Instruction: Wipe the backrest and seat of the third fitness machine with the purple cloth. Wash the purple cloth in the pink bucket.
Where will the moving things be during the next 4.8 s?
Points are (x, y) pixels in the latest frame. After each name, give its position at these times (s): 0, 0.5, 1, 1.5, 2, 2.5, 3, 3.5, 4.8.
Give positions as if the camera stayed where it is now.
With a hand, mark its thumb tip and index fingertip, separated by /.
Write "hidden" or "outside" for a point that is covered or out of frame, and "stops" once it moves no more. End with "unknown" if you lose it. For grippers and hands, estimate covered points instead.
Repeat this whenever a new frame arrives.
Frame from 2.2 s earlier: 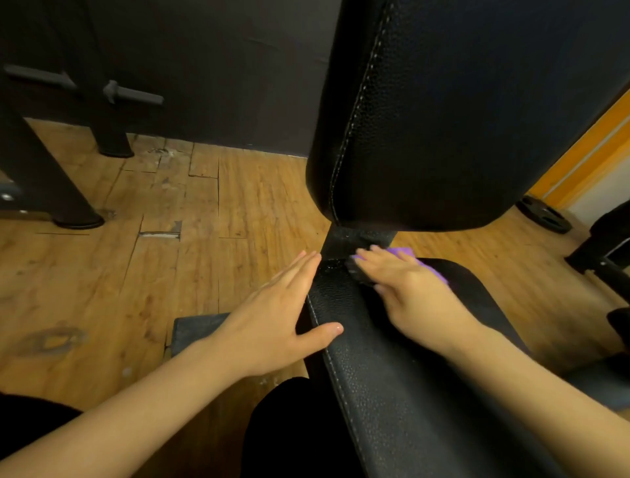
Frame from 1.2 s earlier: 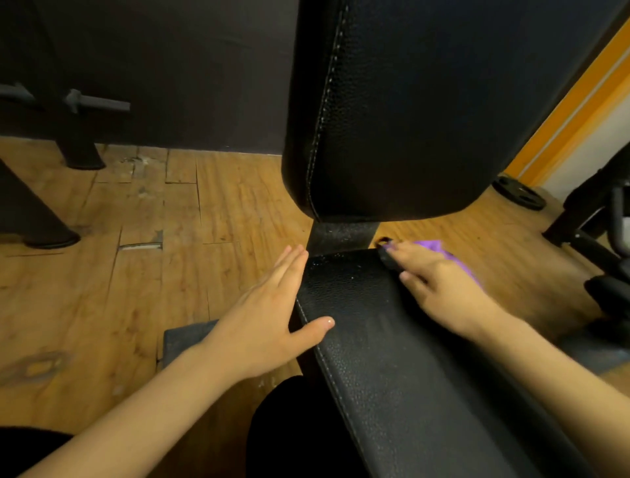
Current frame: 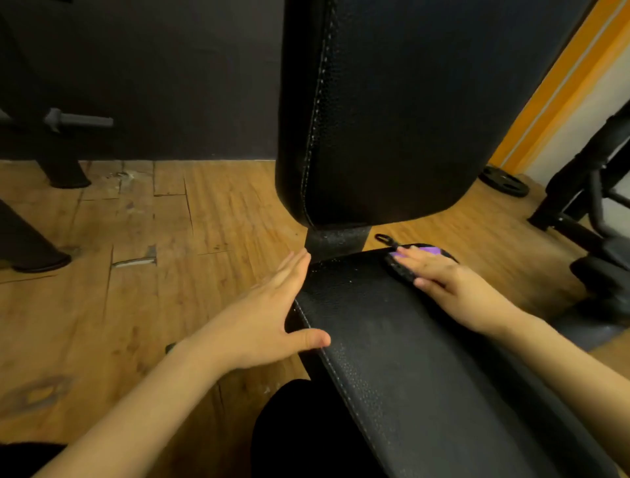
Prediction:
purple cloth with black trim: (418, 258) (426, 253) (427, 284) (466, 381) hidden hidden hidden hidden hidden
left hand: (333, 340)/(310, 244) (358, 305)/(326, 238) (365, 321)/(310, 240) (384, 439)/(320, 334) unknown
right hand: (412, 280)/(393, 250) (428, 260)/(415, 238) (381, 282)/(377, 250) (435, 396)/(411, 330) unknown

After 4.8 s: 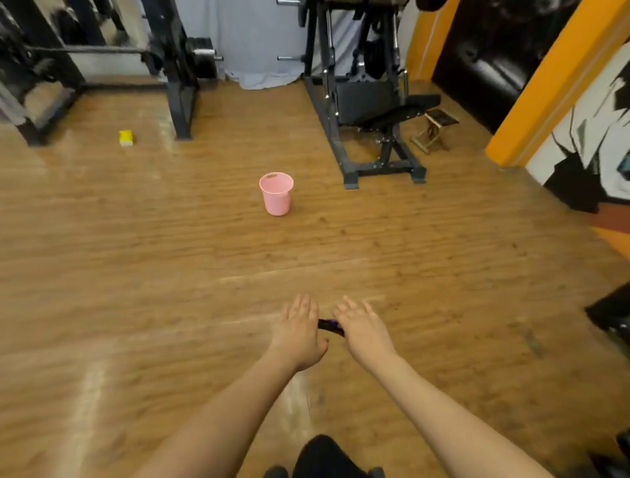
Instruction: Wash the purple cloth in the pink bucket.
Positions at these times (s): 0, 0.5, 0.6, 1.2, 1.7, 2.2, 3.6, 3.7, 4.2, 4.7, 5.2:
purple cloth with black trim: (333, 326) (319, 168) (317, 148) (292, 74) (300, 62) (300, 59) (301, 48) (299, 56) (279, 88) (259, 61) (268, 57)
left hand: (327, 331)/(315, 292) (309, 163)/(310, 165) (304, 137)/(308, 138) (290, 67)/(291, 68) (290, 55)/(291, 53) (297, 48)/(299, 45) (296, 49)/(298, 48) (293, 56)/(294, 54) (276, 90)/(273, 84) (263, 60)/(262, 59) (266, 61)/(265, 61)
right hand: (347, 321)/(330, 300) (323, 165)/(319, 163) (319, 143)/(318, 141) (288, 72)/(288, 65) (303, 57)/(298, 53) (306, 61)/(302, 56) (305, 44)/(302, 42) (303, 51)/(301, 50) (285, 88)/(286, 83) (261, 66)/(260, 61) (270, 53)/(266, 50)

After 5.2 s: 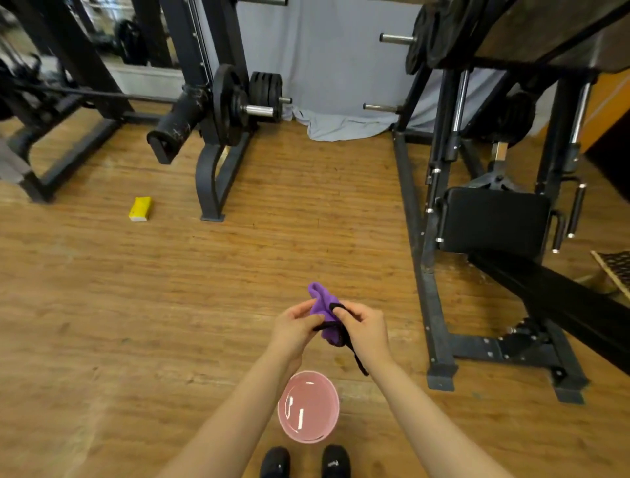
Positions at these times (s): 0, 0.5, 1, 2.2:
purple cloth with black trim: (329, 314) (350, 308) (356, 310) (330, 346)
left hand: (321, 323)/(320, 305) (338, 315)/(342, 278) (339, 311)/(352, 276) (315, 327)/(321, 332)
right hand: (336, 309)/(328, 304) (355, 306)/(354, 286) (360, 303)/(359, 287) (341, 353)/(340, 346)

